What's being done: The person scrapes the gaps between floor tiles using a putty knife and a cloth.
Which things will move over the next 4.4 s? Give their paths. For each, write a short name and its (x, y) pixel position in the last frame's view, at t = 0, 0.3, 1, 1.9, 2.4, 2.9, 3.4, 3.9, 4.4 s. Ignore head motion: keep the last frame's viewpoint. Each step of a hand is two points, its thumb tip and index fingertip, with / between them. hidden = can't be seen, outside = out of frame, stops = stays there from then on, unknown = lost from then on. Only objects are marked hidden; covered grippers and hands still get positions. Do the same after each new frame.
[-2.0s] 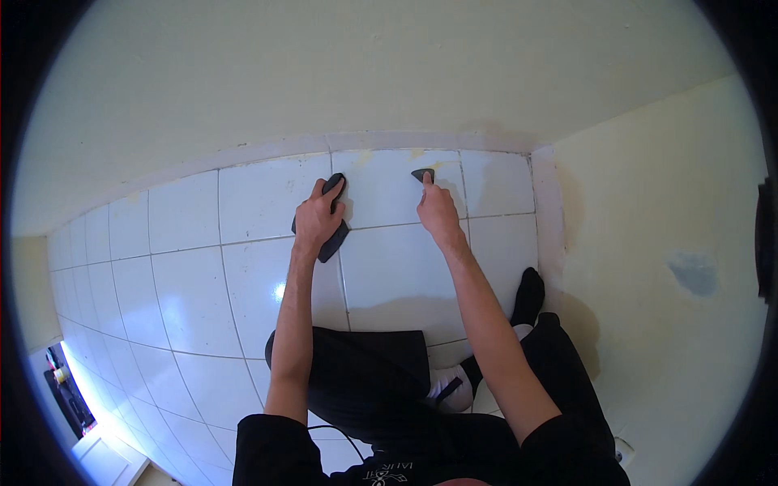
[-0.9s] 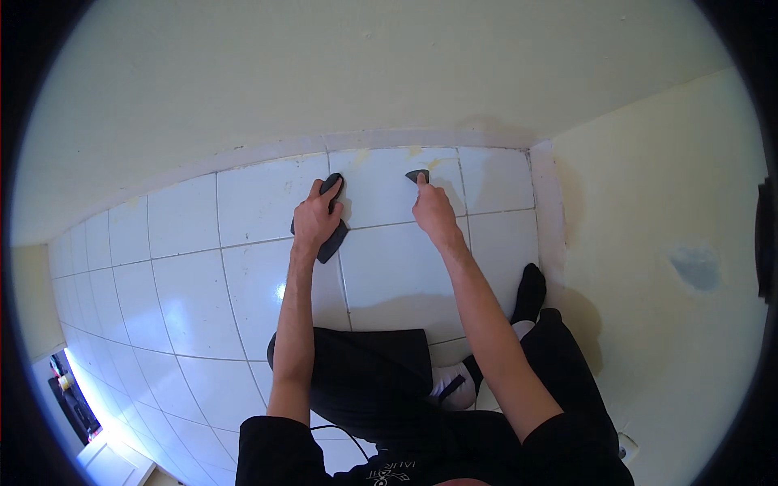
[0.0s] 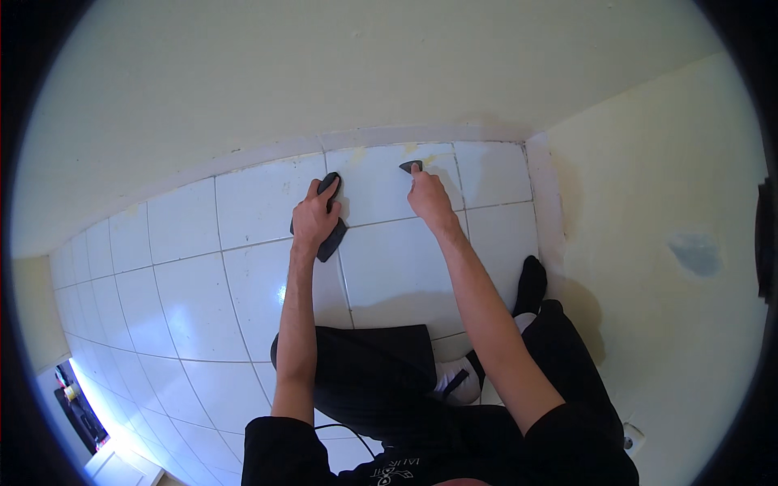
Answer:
right hand: (415, 187)/(416, 168) (418, 193)/(418, 170) (421, 197)/(423, 174) (417, 199)/(424, 179) (423, 195)/(428, 172) (421, 205)/(427, 180) (423, 199)/(428, 174) (417, 201)/(416, 177) (416, 199)/(415, 173)

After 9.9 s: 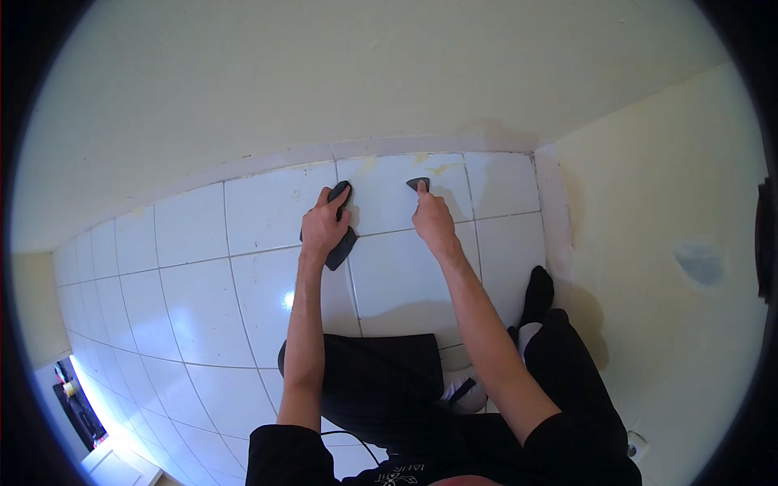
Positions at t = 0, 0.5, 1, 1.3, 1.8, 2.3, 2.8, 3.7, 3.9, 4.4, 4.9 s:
metal putty knife: (418, 186) (416, 197) (411, 192) (429, 191) (429, 190) (432, 190) (437, 187) (439, 181) (437, 186) (440, 187) (443, 182)
right hand: (423, 209)/(425, 185) (424, 221)/(421, 195) (419, 222)/(418, 192) (432, 220)/(435, 190) (432, 216)/(434, 189) (436, 213)/(437, 187) (440, 209)/(440, 186) (442, 203)/(442, 180) (442, 206)/(441, 183) (446, 204)/(444, 183) (449, 202)/(447, 179)

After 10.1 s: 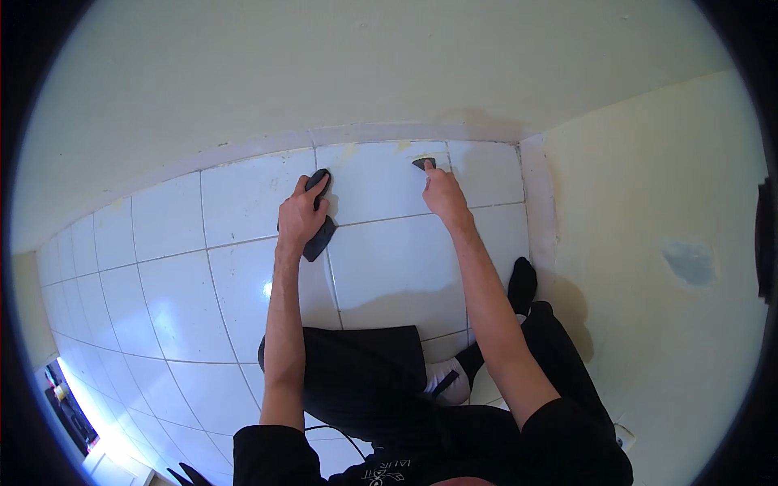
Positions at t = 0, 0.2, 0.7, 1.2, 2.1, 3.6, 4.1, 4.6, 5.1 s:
metal putty knife: (425, 165) (424, 165) (422, 166) (422, 165) (417, 165) (457, 194) (444, 190) (448, 190) (434, 196)
dark grey cloth: (317, 217) (316, 218) (316, 218) (316, 217) (316, 216) (411, 184) (232, 237) (291, 210) (324, 211)
left hand: (322, 201)/(325, 178) (320, 202)/(324, 178) (321, 201)/(324, 179) (321, 200)/(325, 178) (322, 201)/(326, 177) (431, 164)/(434, 143) (218, 211)/(211, 195) (312, 205)/(315, 172) (360, 218)/(375, 191)
right hand: (432, 184)/(429, 163) (430, 183)/(427, 164) (430, 183)/(427, 164) (429, 183)/(425, 163) (425, 185)/(421, 163) (452, 218)/(465, 194) (438, 211)/(452, 188) (442, 211)/(457, 188) (433, 213)/(450, 191)

